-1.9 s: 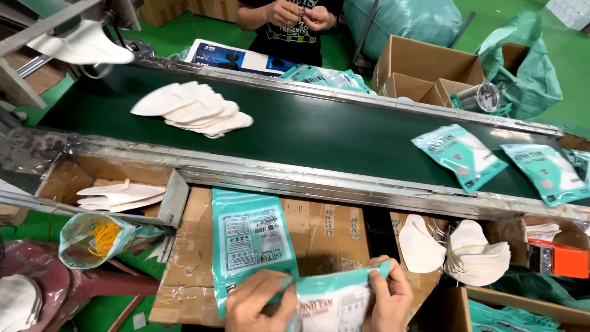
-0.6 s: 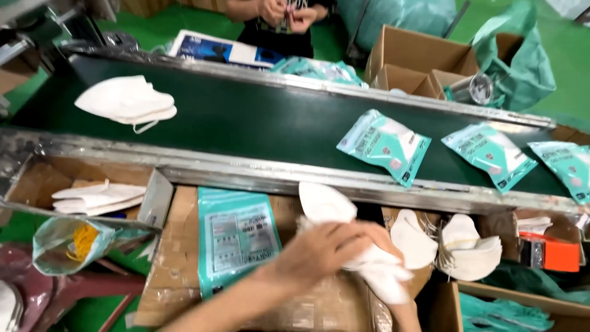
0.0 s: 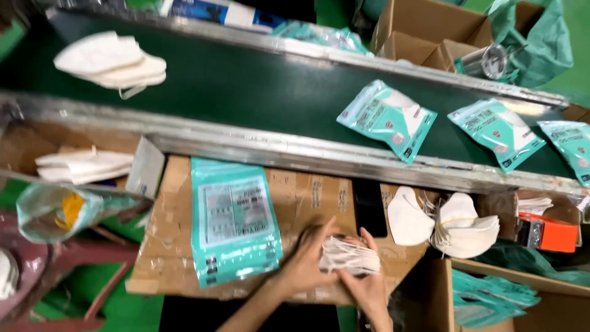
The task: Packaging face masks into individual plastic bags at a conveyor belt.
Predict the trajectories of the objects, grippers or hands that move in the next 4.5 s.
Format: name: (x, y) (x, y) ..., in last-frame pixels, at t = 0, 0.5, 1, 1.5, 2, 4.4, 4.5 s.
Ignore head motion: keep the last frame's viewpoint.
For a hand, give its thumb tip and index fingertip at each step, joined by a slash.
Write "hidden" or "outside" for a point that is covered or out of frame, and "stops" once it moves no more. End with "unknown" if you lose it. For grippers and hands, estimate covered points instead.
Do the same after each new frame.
stack of white face masks: (350, 256) (349, 256) (273, 270) (251, 279) (259, 277) hidden hidden
teal plastic mask bag: (234, 226) (234, 226) (228, 225) (222, 230) (229, 225) (256, 247) (313, 227)
left hand: (341, 278)/(328, 215) (288, 261)/(290, 247) (242, 265)/(251, 248) (248, 272)/(262, 253) (239, 283)/(254, 264) (289, 256)/(287, 243) (280, 254)/(279, 242)
right hand: (336, 272)/(366, 231) (370, 249)/(369, 236) (296, 248)/(283, 238) (275, 258)/(271, 249) (283, 252)/(275, 245) unknown

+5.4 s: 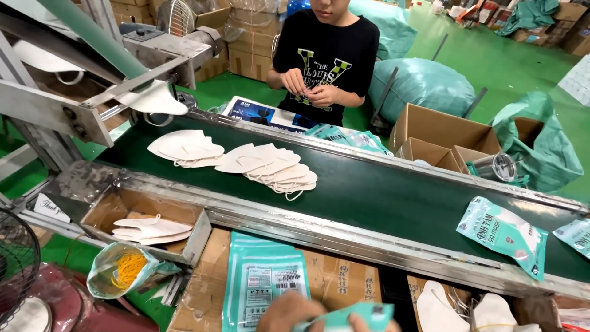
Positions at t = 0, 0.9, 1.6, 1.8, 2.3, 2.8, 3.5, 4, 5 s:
teal plastic mask bag: (350, 318) (521, 236) stops
stack of white face masks: (269, 168) (411, 325) (404, 328) (401, 323) (390, 326) outside (308, 323) hidden hidden
teal plastic mask bag: (265, 286) (265, 286) (265, 286) (265, 286) (278, 298) (269, 290) (263, 276) (326, 328) outside
left hand: (320, 316)/(319, 309) outside/(370, 282) outside/(383, 296) outside/(379, 292) outside/(289, 327) (281, 320)/(285, 308) (294, 321)/(286, 305) unknown

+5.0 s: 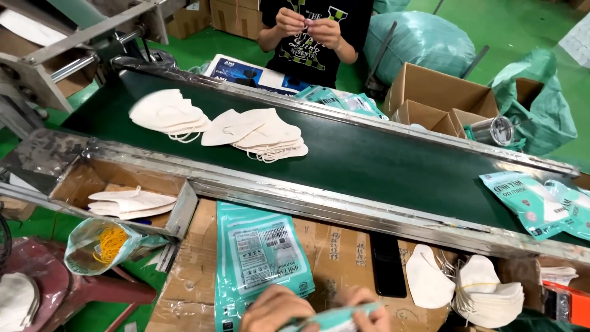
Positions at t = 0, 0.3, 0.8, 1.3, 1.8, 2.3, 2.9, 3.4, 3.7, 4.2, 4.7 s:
teal plastic mask bag: (334, 320) (401, 219) (508, 204) stops
stack of white face masks: (256, 134) (256, 134) (383, 244) (389, 297) (388, 291) (308, 298) (310, 297) (302, 272) (308, 252) hidden hidden
teal plastic mask bag: (265, 255) (265, 255) (265, 255) (265, 255) (265, 255) (264, 247) (285, 258) (268, 228) (303, 252) (322, 281) (329, 318)
left hand: (317, 319)/(309, 317) (299, 200)/(285, 159) (372, 247)/(387, 233) (377, 327)/(365, 256) (341, 306)/(343, 280) (272, 291)/(280, 275) (298, 301)/(304, 289) (287, 274)/(280, 264) outside/(327, 315) (302, 286)/(301, 273) (303, 298)/(303, 290)
right hand: (353, 312)/(350, 311) (410, 238)/(416, 240) (388, 261)/(404, 228) (379, 313)/(408, 276) (398, 301)/(400, 287) (326, 280)/(320, 269) (317, 283)/(324, 275) (322, 291)/(324, 276) (330, 282)/(326, 273) (362, 284)/(365, 267) (358, 295)/(359, 297)

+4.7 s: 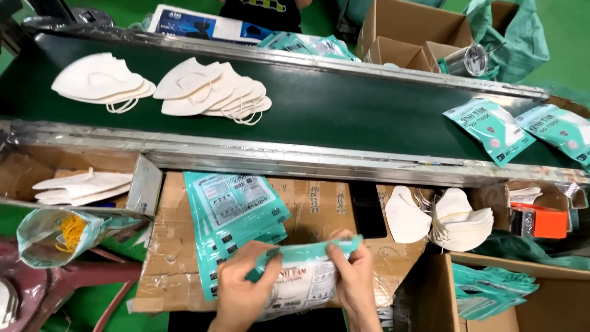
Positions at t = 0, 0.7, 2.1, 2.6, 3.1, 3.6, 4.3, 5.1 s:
teal plastic mask bag: (302, 275) (399, 126) stops
stack of white face masks: (214, 91) (211, 96) (339, 220) (280, 241) (294, 256) (292, 221) (310, 271) hidden
teal plastic mask bag: (236, 205) (236, 205) (241, 201) (223, 217) (264, 215) (285, 218) (312, 267) (308, 270)
left hand: (277, 257)/(276, 250) (243, 120)/(231, 83) (259, 221)/(260, 214) (250, 228)/(252, 226) (269, 251)/(251, 232) (300, 263)/(297, 252) (282, 260)/(282, 247) (294, 260)/(293, 253)
right hand: (336, 245)/(337, 247) (370, 171)/(393, 144) (355, 223)/(353, 216) (288, 224)/(285, 221) (309, 236)/(314, 228) (311, 251)/(306, 243) (358, 246)/(373, 230) (320, 257)/(320, 254)

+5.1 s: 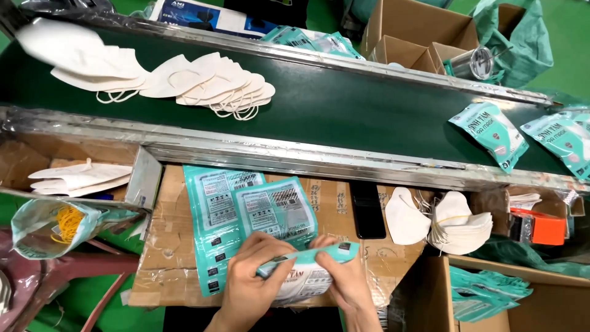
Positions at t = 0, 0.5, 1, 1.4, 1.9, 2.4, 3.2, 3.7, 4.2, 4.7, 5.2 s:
teal plastic mask bag: (306, 271) (413, 121) stops
stack of white face masks: (210, 83) (205, 88) (380, 242) (363, 261) (379, 256) (309, 269) (330, 267) (313, 237) hidden hidden hidden
teal plastic mask bag: (275, 212) (275, 212) (275, 212) (275, 212) (287, 218) (273, 217) (335, 201) (274, 198) (294, 252) (314, 283) (311, 269)
left hand: (292, 261)/(292, 254) (240, 110)/(239, 88) (357, 280)/(349, 214) (358, 281)/(344, 228) (289, 261)/(294, 243) (295, 265)/(298, 250) (311, 271)/(305, 251) (298, 243)/(291, 233) (318, 260)/(312, 234) (279, 253)/(275, 248) (299, 256)/(295, 252)
right hand: (317, 259)/(318, 256) (351, 187)/(363, 162) (372, 257)/(385, 230) (347, 277)/(370, 239) (390, 257)/(393, 242) (322, 256)/(316, 247) (337, 251)/(342, 237) (321, 261)/(316, 247) (324, 266)/(326, 257) (363, 241)/(359, 241) (323, 252)/(326, 249)

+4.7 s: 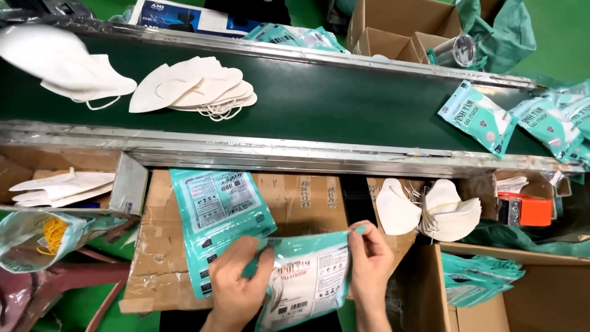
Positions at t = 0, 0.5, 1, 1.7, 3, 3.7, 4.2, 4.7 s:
teal plastic mask bag: (304, 277) (301, 264) (389, 121) stops
stack of white face masks: (194, 87) (194, 87) (184, 96) (335, 260) (242, 277) (271, 233) hidden hidden
teal plastic mask bag: (221, 207) (221, 207) (221, 207) (221, 207) (222, 225) (248, 199) (249, 253) (288, 286)
left hand: (267, 250)/(263, 245) (288, 251)/(283, 247) (230, 113)/(234, 98) (331, 277)/(307, 217) (239, 247)/(242, 239) (270, 243)/(264, 230) (280, 260)/(275, 236) (254, 261)/(250, 257)
right hand: (352, 233)/(349, 233) (313, 246)/(316, 243) (329, 189)/(334, 168) (329, 270)/(350, 229) (269, 241)/(274, 236) (290, 251)/(286, 243) (290, 266)/(300, 250) (338, 241)/(336, 240)

